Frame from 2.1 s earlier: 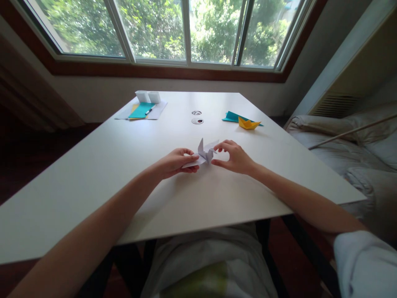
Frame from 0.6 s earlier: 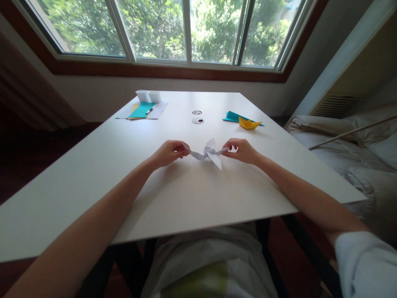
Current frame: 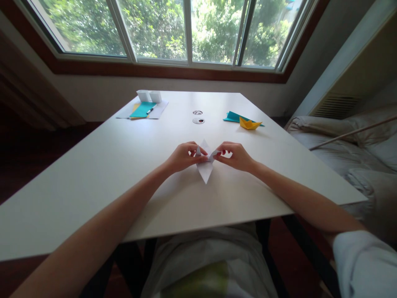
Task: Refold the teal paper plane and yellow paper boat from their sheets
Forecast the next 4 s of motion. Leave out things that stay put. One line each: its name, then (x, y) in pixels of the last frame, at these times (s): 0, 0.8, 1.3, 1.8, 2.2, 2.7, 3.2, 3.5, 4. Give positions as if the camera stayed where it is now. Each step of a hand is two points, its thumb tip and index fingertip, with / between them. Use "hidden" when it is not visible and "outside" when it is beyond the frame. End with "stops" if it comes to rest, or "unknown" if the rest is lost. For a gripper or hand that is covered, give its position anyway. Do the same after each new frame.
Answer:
white paper crane: (206, 161) (203, 165) (207, 160) (207, 161) (207, 163) (206, 158) (216, 149) (249, 126) (259, 134)
left hand: (208, 158)/(203, 158) (208, 157)/(207, 156) (204, 149)/(195, 151) (204, 158)/(196, 152) (203, 161)/(196, 153) (202, 156)/(195, 151) (202, 152)/(196, 151) (197, 149)/(194, 150) (198, 150)/(195, 151)
right hand: (216, 157)/(215, 157) (220, 158)/(220, 157) (220, 159)/(221, 159) (220, 152)/(219, 148) (220, 154)/(218, 150) (220, 152)/(221, 146) (221, 148)/(227, 150) (254, 127)/(259, 129) (264, 133)/(268, 136)

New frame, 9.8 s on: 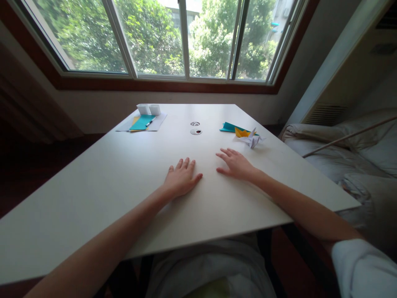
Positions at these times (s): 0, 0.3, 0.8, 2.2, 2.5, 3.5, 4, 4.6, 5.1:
white paper crane: (252, 141) (249, 141) (235, 136) (211, 158) (208, 164) (203, 161) (207, 165) (210, 164) (215, 156)
left hand: (201, 174)/(194, 161) (195, 167)/(194, 163) (198, 165)/(200, 163) (205, 169)/(206, 152) (207, 167)/(205, 159) (199, 156)/(196, 149) (207, 162)/(205, 158) (201, 159)/(196, 150) (200, 161)/(196, 158)
right hand: (218, 167)/(217, 153) (252, 137)/(254, 131) (241, 138)/(241, 137) (218, 156)/(213, 153) (215, 164)/(212, 164) (215, 161)/(214, 159) (212, 165)/(209, 157) (213, 162)/(209, 159) (219, 152)/(216, 150)

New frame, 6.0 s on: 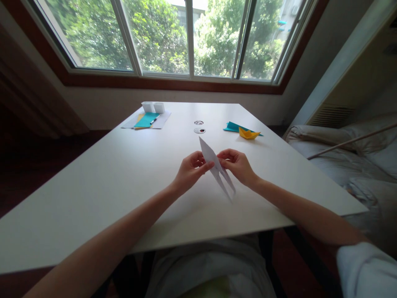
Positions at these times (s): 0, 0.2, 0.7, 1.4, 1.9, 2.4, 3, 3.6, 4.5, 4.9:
white paper crane: (214, 164) (210, 167) (202, 155) (208, 162) (213, 170) (212, 170) (211, 164) (209, 161) (210, 159) (210, 157)
left hand: (215, 163)/(210, 162) (204, 155)/(201, 156) (192, 149)/(188, 147) (199, 154)/(195, 150) (209, 161)/(208, 158) (209, 158)/(207, 161) (210, 161)/(204, 154) (210, 162)/(204, 152) (205, 159)/(197, 154) (204, 161)/(202, 157)
right hand: (218, 160)/(218, 157) (219, 159)/(217, 151) (218, 162)/(218, 164) (219, 163)/(217, 165) (217, 166)/(213, 154) (216, 165)/(210, 156) (216, 166)/(214, 158) (213, 168)/(212, 159) (218, 159)/(219, 155) (216, 160)/(218, 155)

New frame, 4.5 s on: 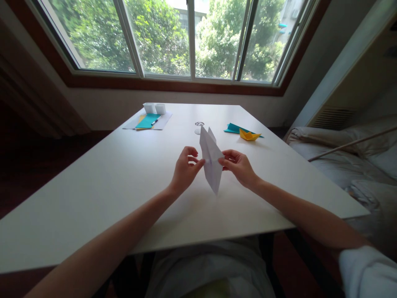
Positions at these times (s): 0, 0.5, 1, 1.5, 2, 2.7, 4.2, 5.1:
left hand: (206, 160)/(198, 156) (206, 162)/(203, 159) (205, 159)/(203, 156) (204, 157)/(199, 149) (212, 167)/(210, 158) (209, 159)/(208, 157) (203, 155)/(203, 157) (204, 158)/(202, 162)
right hand: (219, 160)/(220, 156) (218, 161)/(219, 157) (222, 156)/(219, 156) (224, 155)/(220, 150) (219, 160)/(216, 153) (215, 167)/(216, 154) (224, 156)/(225, 148) (221, 158)/(225, 159)

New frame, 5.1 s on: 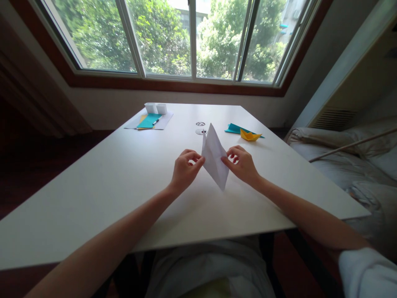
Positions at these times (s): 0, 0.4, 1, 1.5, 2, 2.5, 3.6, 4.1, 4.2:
white paper crane: (215, 157) (218, 161) (223, 165) (217, 163) (215, 165) (214, 167) (214, 165) (214, 162) (214, 161)
left hand: (205, 158)/(203, 162) (208, 158)/(204, 154) (210, 162)/(210, 159) (210, 163)/(211, 159) (209, 166)/(209, 162) (209, 166)/(209, 163) (210, 171)/(206, 155) (201, 162)/(201, 162) (202, 162)/(201, 165)
right hand: (222, 158)/(226, 159) (226, 157)/(229, 160) (229, 152)/(234, 146) (224, 160)/(225, 157) (222, 157)/(219, 163) (220, 161)/(216, 161) (222, 153)/(217, 156) (229, 149)/(222, 151) (230, 148)/(223, 150)

